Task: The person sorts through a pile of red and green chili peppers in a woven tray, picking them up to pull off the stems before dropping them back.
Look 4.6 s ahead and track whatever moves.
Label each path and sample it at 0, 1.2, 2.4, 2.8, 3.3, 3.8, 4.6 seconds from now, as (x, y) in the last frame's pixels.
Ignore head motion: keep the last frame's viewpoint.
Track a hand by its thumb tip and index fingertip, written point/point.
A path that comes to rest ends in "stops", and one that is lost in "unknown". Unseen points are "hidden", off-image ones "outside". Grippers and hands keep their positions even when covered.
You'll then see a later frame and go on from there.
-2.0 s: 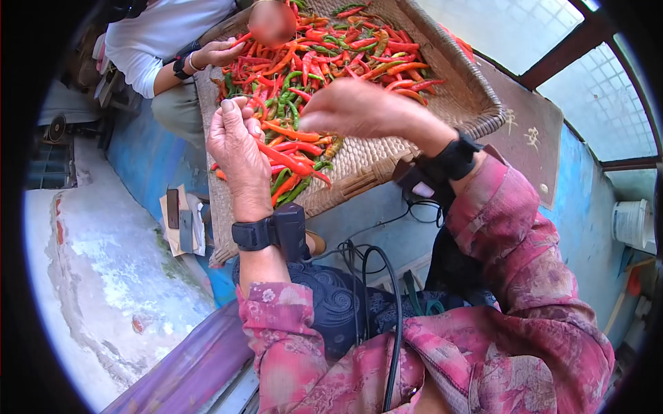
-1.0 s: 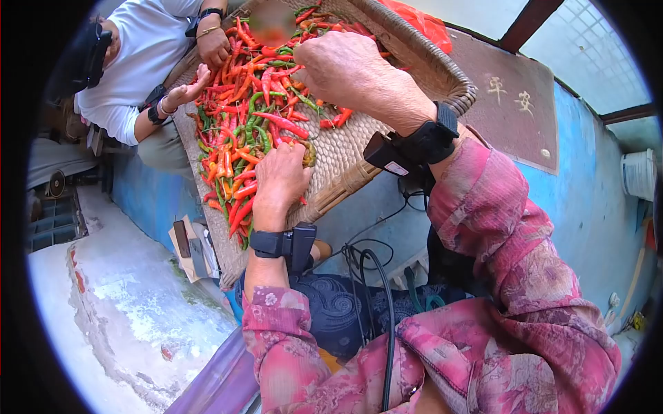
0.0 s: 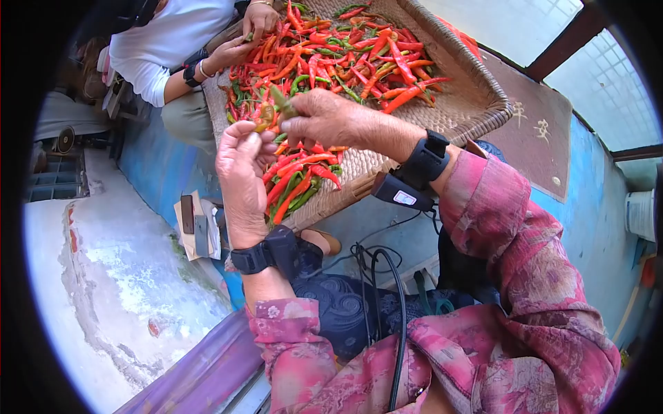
bunch of red chili peppers: hidden hidden hidden hidden (245, 114) (242, 151) (268, 151)
left hand: (255, 134)/(251, 125) (341, 103)/(345, 101) (334, 135)/(350, 110) (323, 118)/(324, 114) (260, 114)/(257, 108) (235, 143)/(236, 147) (239, 126)/(256, 120)
right hand: (281, 129)/(293, 134) (374, 41)/(380, 36) (356, 64)/(364, 60) (368, 67)/(363, 59) (362, 76)/(357, 70) (336, 96)/(337, 93) (360, 73)/(363, 71)

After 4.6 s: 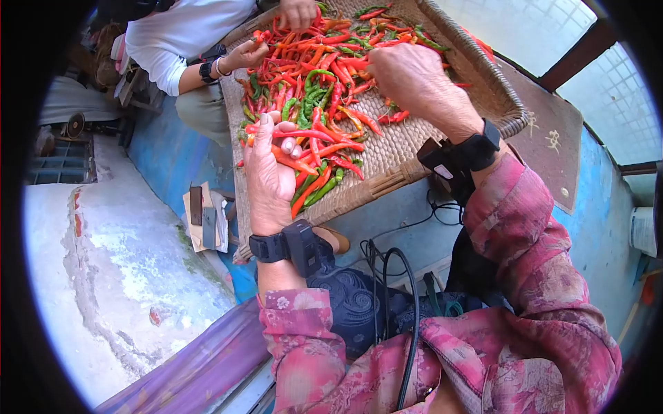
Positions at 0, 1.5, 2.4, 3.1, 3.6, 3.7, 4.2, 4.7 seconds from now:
bunch of red chili peppers: (287, 146) (312, 104) hidden hidden hidden hidden hidden hidden
long red chili pepper: hidden hidden hidden hidden (335, 151) (335, 151) (328, 154) (289, 162)
left hand: (260, 119)/(276, 114) (282, 104)/(285, 96) (308, 121)/(313, 114) (326, 135)/(322, 131) (312, 116)/(312, 113) (298, 113)/(297, 108) (309, 163)/(304, 154) (272, 125)/(275, 126)
right hand: (381, 75)/(384, 73) (335, 103)/(353, 100) (349, 110)/(339, 96) (424, 42)/(424, 36) (353, 134)/(358, 126) (342, 123)/(347, 115) (426, 34)/(429, 38) (321, 130)/(330, 125)

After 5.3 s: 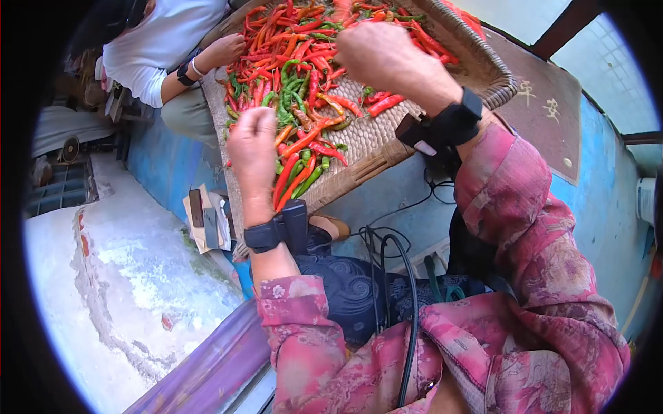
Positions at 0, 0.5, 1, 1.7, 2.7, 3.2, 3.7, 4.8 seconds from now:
pointed red chili pepper: hidden hidden hidden (251, 133) (291, 98) hidden hidden hidden
bunch of orange and green chili peppers: hidden hidden hidden hidden hidden (341, 126) (274, 122) (243, 136)
left hand: (270, 111)/(270, 115) (316, 123)/(313, 116) (308, 144)/(315, 129) (243, 120)/(249, 111) (287, 88)/(298, 83) (334, 125)/(336, 104) (277, 116)/(278, 115) (234, 125)/(236, 122)
right hand: (344, 57)/(358, 55) (327, 117)/(329, 107) (383, 39)/(384, 36) (318, 94)/(314, 85) (321, 104)/(332, 94) (402, 6)/(404, 8) (356, 43)/(363, 36) (330, 31)/(340, 26)

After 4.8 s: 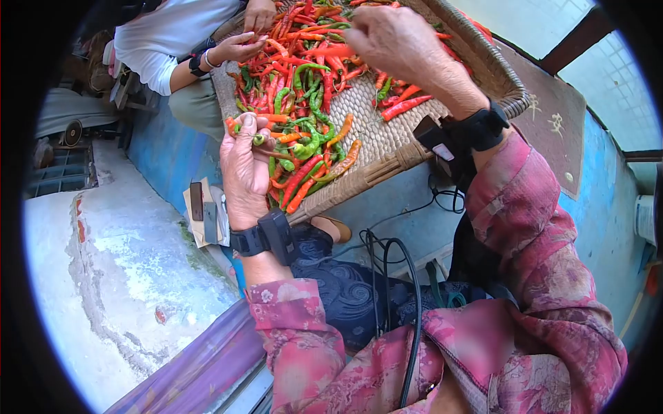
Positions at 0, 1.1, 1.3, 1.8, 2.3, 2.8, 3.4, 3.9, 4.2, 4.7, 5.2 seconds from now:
bunch of orange and green chili peppers: (255, 130) (280, 116) (296, 107) (303, 103) (283, 97) hidden hidden hidden hidden hidden hidden
yellow-orange chili pepper: (346, 160) (346, 160) (346, 160) (346, 160) (346, 160) (346, 160) (353, 141) (321, 95) (306, 93) hidden hidden
thin orange chili pepper: (343, 129) (343, 129) (343, 129) (343, 129) (343, 129) (343, 129) (343, 129) (343, 129) (343, 129) (367, 130) (321, 98)
left hand: (247, 118)/(249, 116) (280, 104)/(282, 105) (314, 101)/(313, 98) (320, 99)/(318, 96) (295, 98)/(285, 85) (331, 107)/(330, 102) (350, 150)/(349, 138) (330, 102)/(327, 100) (300, 97)/(299, 92) (350, 152)/(357, 140) (283, 114)/(282, 108)
right hand: (352, 32)/(361, 28) (392, 16)/(393, 10) (318, 90)/(338, 86) (368, 63)/(366, 57) (321, 107)/(319, 102) (388, 51)/(391, 51) (416, 22)/(420, 24) (328, 119)/(327, 99) (326, 100)/(334, 92) (369, 86)/(368, 82) (341, 99)/(353, 95)

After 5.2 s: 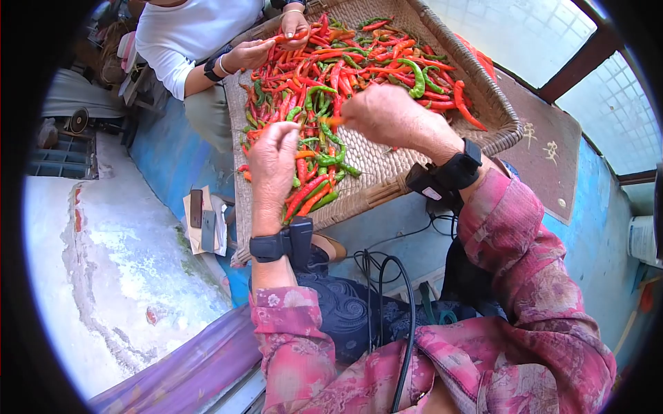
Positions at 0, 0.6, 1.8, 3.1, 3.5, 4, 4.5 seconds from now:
small red chili pepper: hidden hidden (356, 149) (338, 129) (349, 105) hidden hidden
green chili pepper: (344, 167) (344, 167) (344, 167) (344, 167) (344, 167) (365, 162) (338, 145)
left hand: (296, 133)/(295, 127) (296, 138)/(292, 136) (279, 129)/(280, 121) (339, 141)/(337, 136) (324, 136)/(322, 133) (358, 162)/(360, 155) (338, 154)/(342, 143)
right hand: (351, 123)/(361, 120) (376, 90)/(386, 88) (375, 80)/(382, 77) (347, 130)/(344, 115) (366, 98)/(370, 93) (378, 86)/(378, 84) (368, 98)/(373, 97)

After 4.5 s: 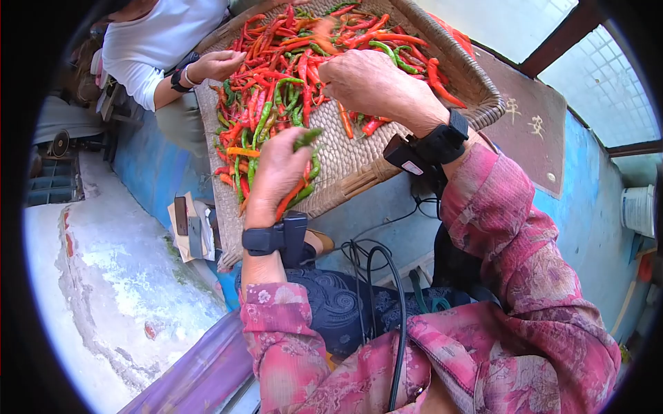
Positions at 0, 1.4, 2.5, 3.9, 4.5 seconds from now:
green chili pepper: (307, 138) (280, 118) hidden hidden hidden
pair of red chili peppers: hidden hidden hidden (247, 133) (291, 101)
left hand: (310, 147)/(313, 135) (260, 105)/(269, 100) (280, 114)/(286, 96) (238, 140)/(232, 127) (263, 113)/(264, 115)
right hand: (335, 85)/(341, 83) (296, 128)/(308, 117) (356, 57)/(356, 54) (272, 129)/(277, 122) (279, 89)/(285, 101)

